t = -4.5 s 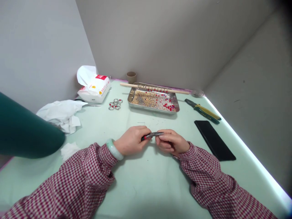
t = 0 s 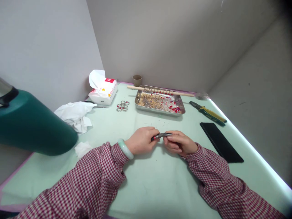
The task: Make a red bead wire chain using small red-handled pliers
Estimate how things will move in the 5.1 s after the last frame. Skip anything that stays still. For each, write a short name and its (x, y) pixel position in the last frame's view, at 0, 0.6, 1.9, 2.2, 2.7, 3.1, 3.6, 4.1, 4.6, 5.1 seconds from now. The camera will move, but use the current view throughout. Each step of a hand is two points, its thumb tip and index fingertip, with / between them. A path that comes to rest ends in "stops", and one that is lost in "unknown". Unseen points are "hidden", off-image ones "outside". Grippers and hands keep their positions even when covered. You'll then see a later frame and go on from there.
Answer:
small red-handled pliers: (160, 136) (159, 136) (160, 135) (159, 132) (159, 132) (158, 132) (157, 131) (155, 129) (154, 129) (154, 132)
small beaded wire piece: (170, 135) (170, 135) (170, 135) (170, 130) (169, 129) (167, 130) (165, 128) (163, 126) (163, 128) (164, 131)
left hand: (157, 139)/(157, 141) (157, 140)/(157, 141) (157, 140)/(157, 141) (158, 136)/(156, 139) (157, 135)/(155, 138) (154, 134)/(153, 136) (152, 133)/(152, 134) (152, 131)/(150, 134) (151, 132)/(150, 133) (153, 134)/(150, 138)
right hand: (166, 137)/(165, 143) (166, 137)/(165, 144) (166, 137)/(165, 143) (168, 132)/(165, 137) (167, 132)/(163, 136) (165, 131)/(163, 134) (163, 129)/(162, 134) (162, 128)/(158, 132) (161, 129)/(159, 135) (163, 133)/(163, 139)

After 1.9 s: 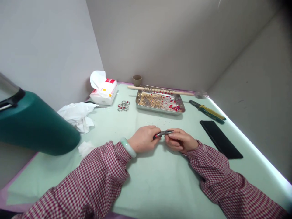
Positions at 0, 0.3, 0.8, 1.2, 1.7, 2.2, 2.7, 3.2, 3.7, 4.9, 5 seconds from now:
small red-handled pliers: (162, 133) (161, 131) (160, 131) (160, 130) (158, 129) (156, 128) (155, 128) (156, 130) (155, 127) stops
small beaded wire piece: (171, 133) (171, 128) (170, 127) (168, 128) (166, 127) (164, 125) (164, 126) (165, 129) (163, 125) (164, 122) (164, 123)
left hand: (158, 138)/(159, 139) (159, 135)/(158, 137) (159, 133)/(157, 136) (156, 133)/(155, 134) (153, 131)/(153, 133) (154, 129)/(151, 132) (153, 130)/(151, 132) (155, 132)/(152, 136) (151, 130)/(150, 132) (155, 129)/(152, 132) (156, 130)/(153, 133)
right hand: (168, 135)/(166, 141) (170, 130)/(166, 135) (169, 130)/(165, 134) (166, 129)/(164, 133) (164, 127)/(164, 132) (163, 126)/(159, 130) (162, 127)/(160, 133) (165, 131)/(165, 137) (162, 127)/(159, 131) (164, 123)/(163, 131) (165, 123)/(163, 130)

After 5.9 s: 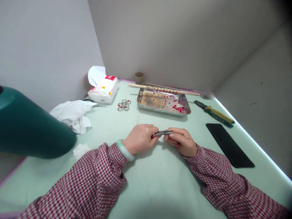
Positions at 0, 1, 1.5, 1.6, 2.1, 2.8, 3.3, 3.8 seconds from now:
small red-handled pliers: (160, 133) (164, 134) (168, 134) (169, 133) (168, 132) (161, 130) (163, 126) (161, 126)
small beaded wire piece: (170, 133) (174, 134) (178, 134) (179, 134) (178, 133) (173, 129) (172, 124) (170, 124)
left hand: (159, 135)/(155, 139) (161, 137)/(158, 141) (164, 136)/(161, 139) (164, 136)/(162, 138) (163, 135)/(161, 138) (158, 133)/(156, 136) (160, 130)/(159, 133) (160, 129)/(157, 132)
right hand: (169, 134)/(165, 140) (172, 136)/(172, 142) (179, 133)/(184, 142) (179, 133)/(183, 141) (179, 132)/(183, 140) (174, 129)/(172, 136) (170, 126)/(167, 131) (167, 127)/(166, 130)

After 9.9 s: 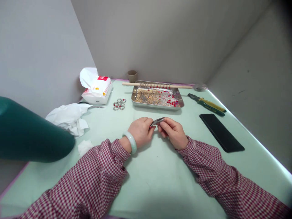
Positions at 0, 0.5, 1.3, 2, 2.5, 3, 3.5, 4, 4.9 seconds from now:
small beaded wire piece: (163, 119) (162, 119) (161, 119) (161, 119) (161, 118) (161, 118) (163, 119) (164, 120) (166, 126)
left hand: (153, 126)/(152, 128) (153, 125)/(151, 128) (153, 127)/(151, 127) (153, 126)/(151, 127) (152, 125)/(150, 127) (152, 125)/(150, 126) (153, 125)/(151, 128) (154, 126)/(152, 130) (156, 129)/(154, 134)

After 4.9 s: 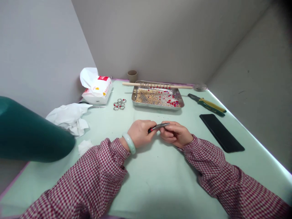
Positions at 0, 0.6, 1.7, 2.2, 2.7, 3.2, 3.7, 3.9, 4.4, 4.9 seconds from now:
small beaded wire piece: (167, 125) (164, 120) (164, 123) (166, 124) (164, 121) stops
left hand: (156, 129)/(154, 133) (154, 126)/(153, 128) (153, 127)/(154, 129) (154, 130)/(156, 134) (153, 126)/(152, 130) (156, 129)/(155, 133) (154, 127)/(153, 130) stops
right hand: (164, 126)/(163, 132) (162, 122)/(158, 126) (162, 125)/(159, 131) (163, 126)/(160, 133) (163, 123)/(160, 129) (164, 124)/(160, 130) (163, 124)/(160, 129) (163, 124)/(160, 129) (165, 123)/(160, 129) (162, 124)/(159, 127)

